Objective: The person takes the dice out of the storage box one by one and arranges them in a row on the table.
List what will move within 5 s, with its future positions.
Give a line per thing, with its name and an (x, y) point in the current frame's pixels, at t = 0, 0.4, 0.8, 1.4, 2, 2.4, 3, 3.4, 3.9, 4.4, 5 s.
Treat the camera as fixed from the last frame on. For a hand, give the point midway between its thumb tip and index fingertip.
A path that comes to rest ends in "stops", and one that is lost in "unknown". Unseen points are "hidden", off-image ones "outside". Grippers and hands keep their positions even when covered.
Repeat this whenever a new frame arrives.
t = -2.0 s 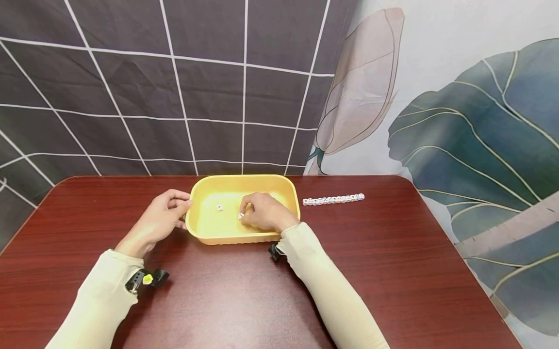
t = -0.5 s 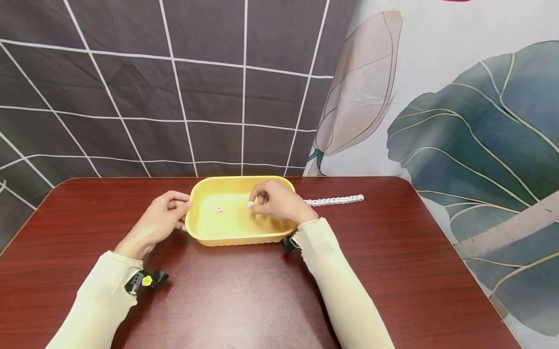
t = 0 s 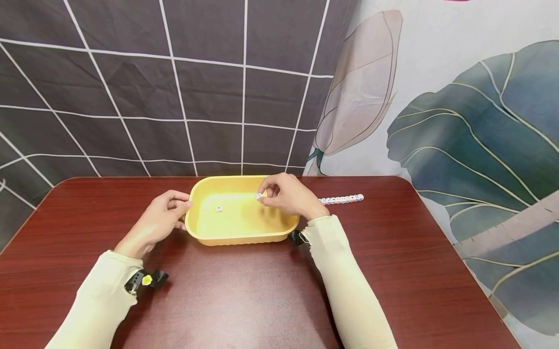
small white die: (259, 196) (269, 192) (278, 187) (290, 184) (302, 181) (312, 180) (326, 179) (336, 180) (346, 182) (357, 182) (366, 187)
right hand: (262, 200) (273, 195) (283, 190) (294, 188) (307, 185) (317, 184) (331, 183) (343, 183) (353, 185) (364, 186) (371, 190)

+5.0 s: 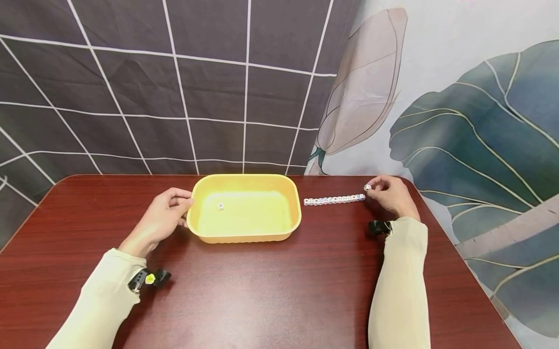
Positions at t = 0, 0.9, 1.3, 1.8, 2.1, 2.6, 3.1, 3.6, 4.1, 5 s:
right hand: (373, 190) (373, 197) (373, 196) (368, 188) (356, 185) (342, 182) (330, 181) (316, 181) (302, 182) (275, 190)

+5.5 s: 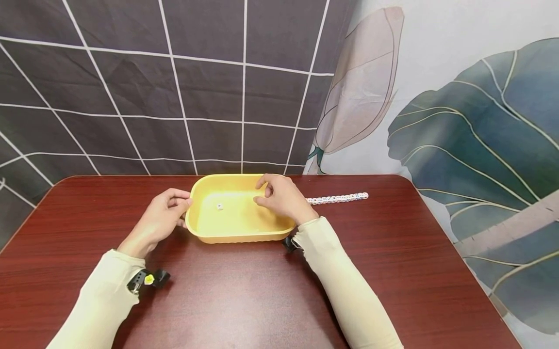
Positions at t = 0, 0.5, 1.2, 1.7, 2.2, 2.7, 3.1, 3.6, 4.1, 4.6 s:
small white die: (219, 207) (219, 207) (219, 207) (219, 207) (233, 214) (235, 212) (241, 218) (245, 213) (253, 208) (263, 201)
right hand: (259, 194) (246, 198) (232, 208) (226, 216) (237, 217) (240, 217) (245, 221) (250, 217) (257, 213) (268, 206)

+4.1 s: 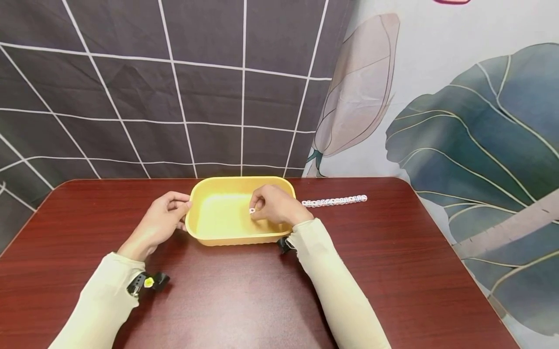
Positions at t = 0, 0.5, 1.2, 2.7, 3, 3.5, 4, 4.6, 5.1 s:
small white die: (252, 210) (262, 204) (279, 196) (328, 183) (335, 182) (350, 181) (360, 186) (368, 189) (371, 195)
right hand: (257, 215) (267, 209) (284, 200) (332, 187) (338, 185) (354, 185) (366, 188) (373, 192) (376, 198)

